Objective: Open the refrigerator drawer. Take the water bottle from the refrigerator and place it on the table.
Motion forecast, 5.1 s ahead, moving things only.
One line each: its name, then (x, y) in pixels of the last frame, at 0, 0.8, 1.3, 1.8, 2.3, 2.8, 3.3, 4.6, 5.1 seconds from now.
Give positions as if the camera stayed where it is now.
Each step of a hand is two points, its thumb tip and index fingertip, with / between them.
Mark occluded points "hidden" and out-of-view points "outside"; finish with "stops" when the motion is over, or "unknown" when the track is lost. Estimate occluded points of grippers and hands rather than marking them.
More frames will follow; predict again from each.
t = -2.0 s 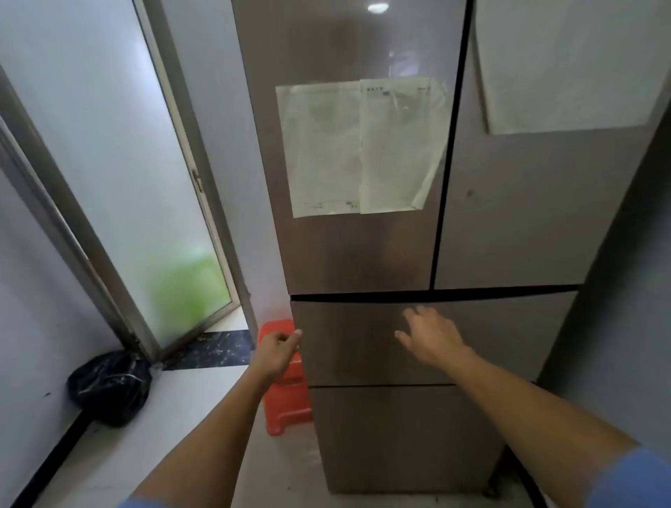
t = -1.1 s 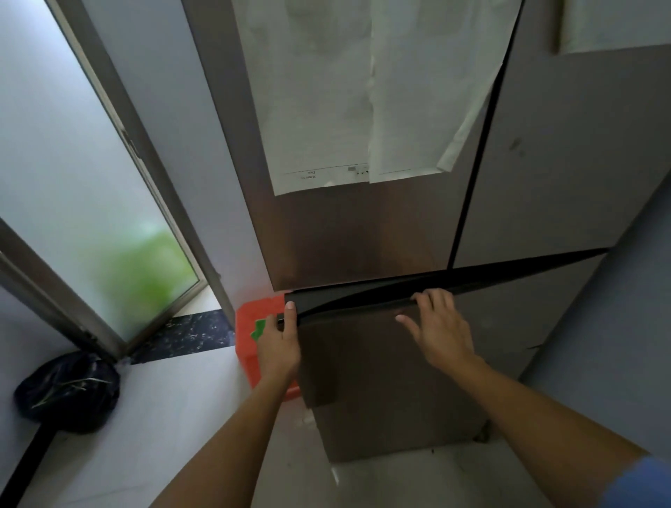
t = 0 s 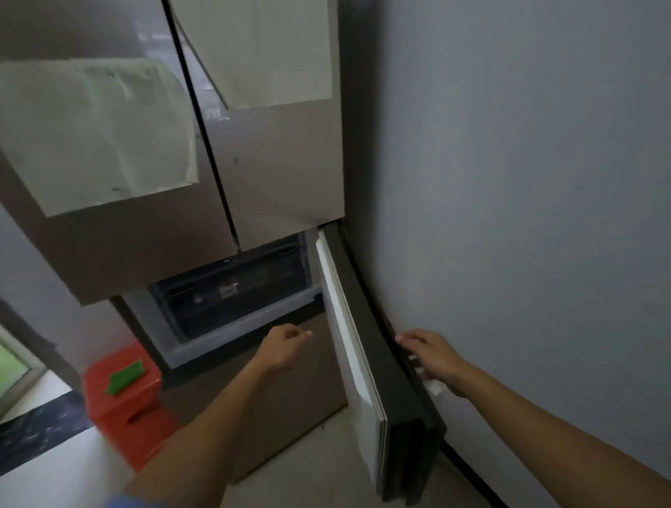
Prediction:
refrigerator compartment door: (372, 361) (420, 309) (421, 305) (438, 312) (397, 278) stops
clear plastic refrigerator drawer: (236, 288) (236, 288) (236, 288) (236, 288) (236, 288) (245, 293) (246, 294) (261, 317) (260, 317)
left hand: (310, 331)/(308, 337) (472, 285)/(449, 257) (468, 279)/(453, 252) (323, 308)/(317, 307) (260, 298)/(255, 301) (192, 293)/(201, 297) (189, 290)/(202, 294) (212, 357)/(225, 353) (194, 349)/(196, 358)
right hand: (398, 339)/(395, 344) (563, 338)/(548, 342) (554, 336)/(544, 342) (503, 352)/(517, 367) (364, 300)/(363, 306) (276, 260)/(267, 262) (277, 260)/(268, 263) (316, 310)/(306, 323) (254, 308)/(260, 306)

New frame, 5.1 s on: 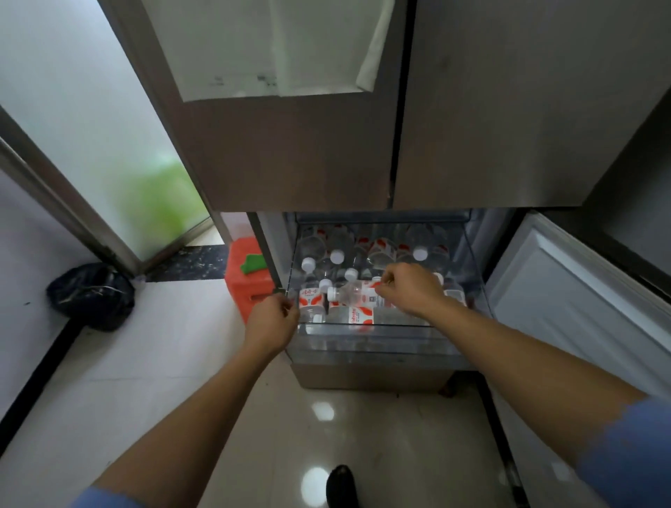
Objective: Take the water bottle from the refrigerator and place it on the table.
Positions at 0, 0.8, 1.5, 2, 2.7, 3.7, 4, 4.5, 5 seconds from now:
water bottle with red label: (377, 317) (374, 316) (341, 280) outside hidden hidden hidden hidden hidden
water bottle with red label: (369, 293) (398, 258) (444, 269) (133, 454) hidden hidden hidden hidden hidden
left hand: (295, 306)/(294, 316) (335, 322)/(333, 321) (341, 246)/(324, 241) outside unknown
right hand: (377, 287)/(384, 286) (370, 260)/(378, 247) (428, 239)/(446, 237) (23, 442)/(77, 397) unknown

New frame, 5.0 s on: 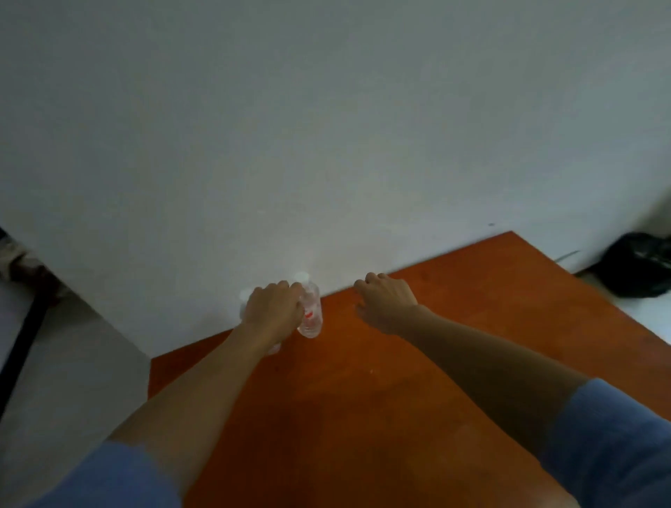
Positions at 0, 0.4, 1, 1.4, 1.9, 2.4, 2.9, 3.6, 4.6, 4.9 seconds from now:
left hand: (301, 296)/(298, 290) (557, 360)/(542, 350) unknown
right hand: (356, 298)/(358, 285) outside unknown

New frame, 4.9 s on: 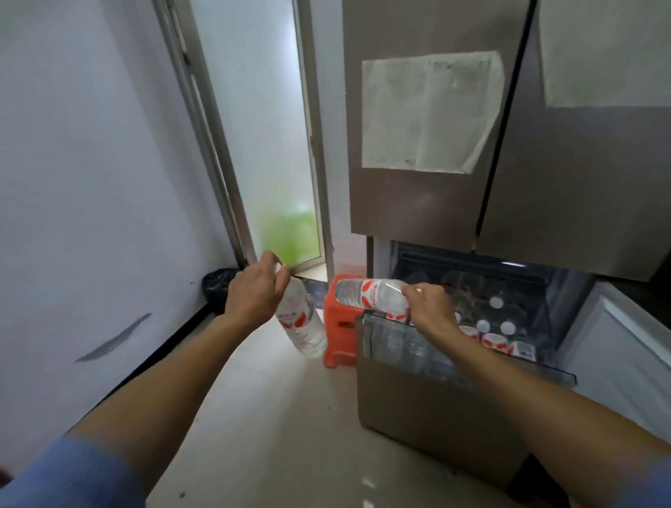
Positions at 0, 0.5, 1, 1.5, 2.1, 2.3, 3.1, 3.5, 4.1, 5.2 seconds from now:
water bottle with red label: (299, 316) outside hidden hidden hidden hidden hidden hidden hidden hidden
water bottle with red label: (374, 294) (85, 483) outside outside hidden hidden hidden hidden hidden hidden
left hand: (285, 262)/(275, 264) outside outside unknown
right hand: (404, 285)/(402, 301) (85, 419)/(113, 404) outside outside unknown

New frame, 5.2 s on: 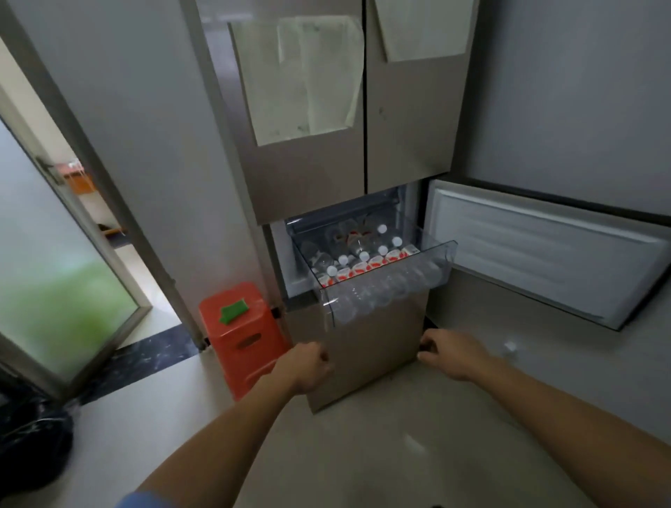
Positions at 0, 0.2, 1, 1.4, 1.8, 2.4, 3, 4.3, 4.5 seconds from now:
water bottle with red label: (315, 257) (315, 257) (322, 251) (323, 253) (324, 242) (349, 255) outside hidden hidden
water bottle with red label: (355, 242) (355, 242) (356, 231) (357, 240) (365, 229) (395, 227) (283, 348) hidden hidden
left hand: (330, 364)/(324, 367) (349, 311)/(346, 312) (339, 264)/(325, 257) (335, 262)/(319, 256) (327, 243)/(314, 244) (325, 241)/(319, 247) outside unknown
right hand: (415, 354)/(422, 346) (416, 298)/(420, 293) (357, 240)/(369, 245) (356, 249)/(365, 249) (367, 236)/(372, 242) (413, 221)/(421, 235) (299, 329)/(312, 327) unknown

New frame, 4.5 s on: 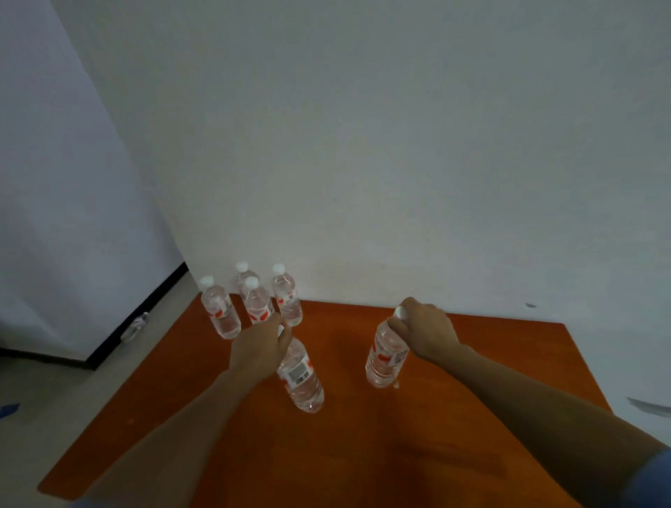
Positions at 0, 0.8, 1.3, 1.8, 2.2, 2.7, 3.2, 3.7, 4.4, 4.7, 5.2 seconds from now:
water bottle with red label: (300, 374) (313, 294) (311, 298) (311, 298) hidden hidden hidden hidden hidden hidden hidden
water bottle with red label: (387, 352) (348, 298) (348, 298) (348, 298) hidden hidden hidden hidden hidden hidden hidden
left hand: (291, 323)/(285, 325) (315, 266)/(315, 264) (314, 254)/(313, 248) (430, 388)/(430, 371) outside unknown
right hand: (390, 313)/(405, 311) (341, 273)/(348, 266) (351, 282)/(363, 271) (517, 437)/(531, 436) unknown

